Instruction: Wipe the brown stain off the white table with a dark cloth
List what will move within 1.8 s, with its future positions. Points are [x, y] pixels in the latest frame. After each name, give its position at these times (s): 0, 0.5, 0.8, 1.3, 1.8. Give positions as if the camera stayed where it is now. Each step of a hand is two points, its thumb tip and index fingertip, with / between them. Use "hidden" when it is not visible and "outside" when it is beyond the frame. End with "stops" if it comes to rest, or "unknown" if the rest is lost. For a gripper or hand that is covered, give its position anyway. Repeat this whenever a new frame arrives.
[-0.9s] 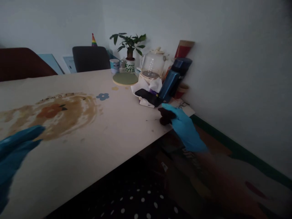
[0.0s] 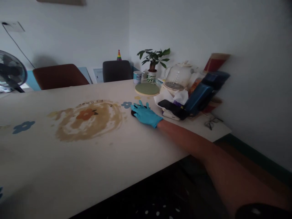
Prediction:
dark wiping cloth: [136, 111] [134, 118] [113, 146] [11, 179] [7, 213]
right hand: [135, 114]/[131, 108] [131, 122]/[123, 117] [110, 160]/[92, 154] outside outside

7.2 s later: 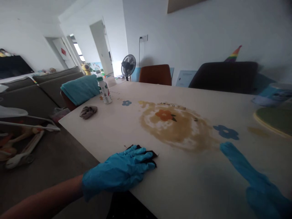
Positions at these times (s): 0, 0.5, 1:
dark wiping cloth: [144, 156] [103, 112] [123, 136]
left hand: [141, 178]/[155, 164] [106, 114]/[106, 110] [120, 143]/[128, 135]

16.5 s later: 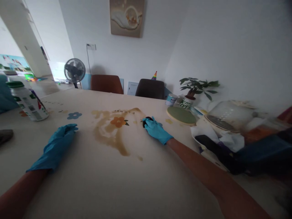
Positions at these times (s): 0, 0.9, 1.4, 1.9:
dark wiping cloth: [147, 122] [114, 113] [96, 131] hidden
right hand: [145, 126]/[141, 124] [113, 117]/[107, 113] [98, 136]/[83, 137] unknown

